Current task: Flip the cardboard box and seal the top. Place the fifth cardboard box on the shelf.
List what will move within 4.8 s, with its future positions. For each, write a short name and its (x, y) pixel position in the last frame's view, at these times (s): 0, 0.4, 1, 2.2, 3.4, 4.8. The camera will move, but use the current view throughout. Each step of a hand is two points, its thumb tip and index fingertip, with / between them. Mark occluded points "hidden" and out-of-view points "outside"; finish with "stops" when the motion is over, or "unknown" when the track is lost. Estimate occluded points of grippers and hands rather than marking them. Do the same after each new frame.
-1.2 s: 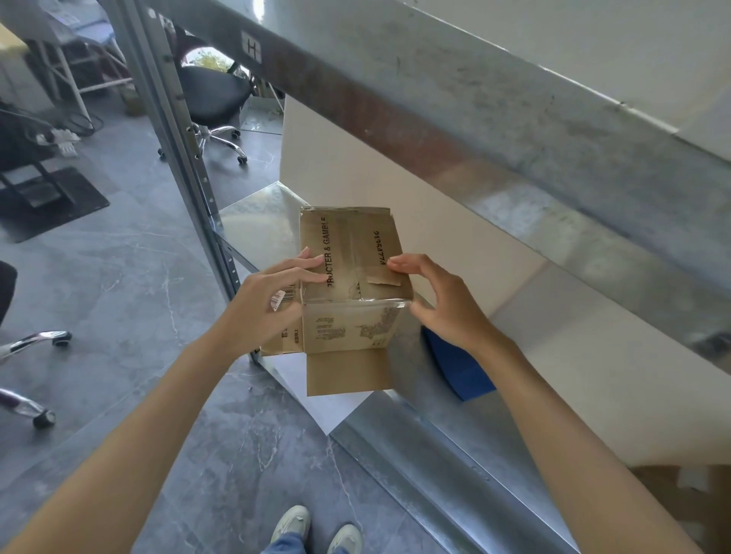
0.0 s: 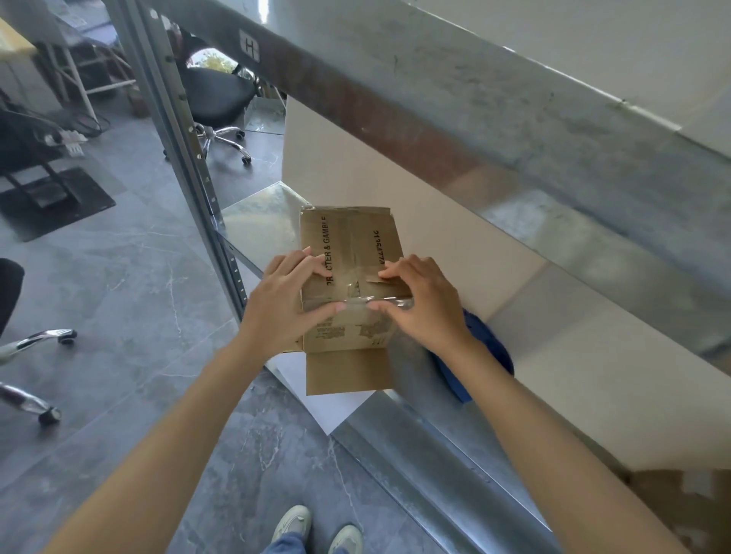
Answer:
small brown Procter & Gamble cardboard box: (349, 292) (352, 295) (353, 296) (327, 269) (345, 263) (359, 283)
left hand: (344, 307)/(327, 275) (355, 306)/(328, 264) (323, 333)/(329, 281) (306, 263)/(303, 221) (329, 274)/(350, 201) (306, 309)/(305, 269)
right hand: (369, 306)/(384, 278) (367, 304)/(382, 279) (393, 307)/(402, 260) (321, 283)/(401, 252) (338, 283)/(417, 235) (358, 343)/(394, 317)

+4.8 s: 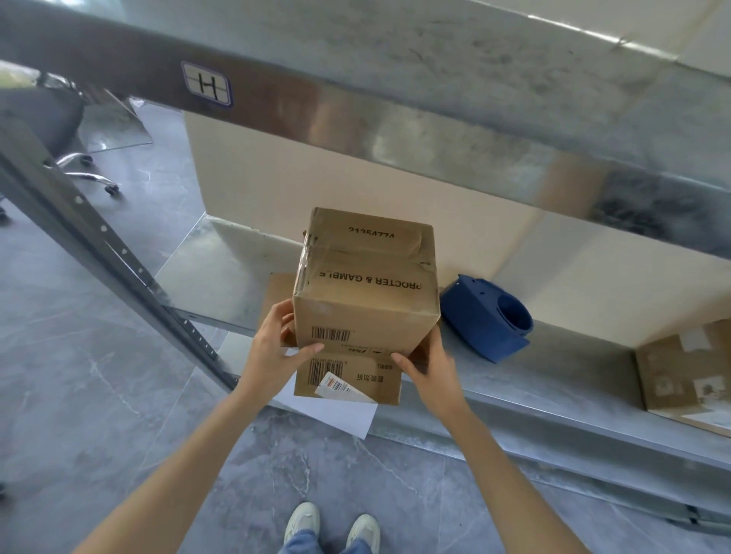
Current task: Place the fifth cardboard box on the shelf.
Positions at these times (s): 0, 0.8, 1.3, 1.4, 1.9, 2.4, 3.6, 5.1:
small brown Procter & Gamble cardboard box: (364, 297) (306, 311) (305, 284) (305, 280) (317, 294) (319, 292) (452, 328) (702, 376)
left hand: (321, 347)/(304, 308) (237, 319)/(238, 290) (259, 315)/(209, 245) (259, 313)/(208, 237) (281, 299)/(238, 211) (288, 286)/(239, 206) (418, 340)/(378, 233) (667, 371)/(660, 304)
right hand: (391, 356)/(415, 315) (384, 313)/(381, 304) (359, 310)/(407, 238) (362, 313)/(400, 234) (379, 303)/(395, 217) (368, 285)/(405, 216) (496, 346)/(585, 268) outside

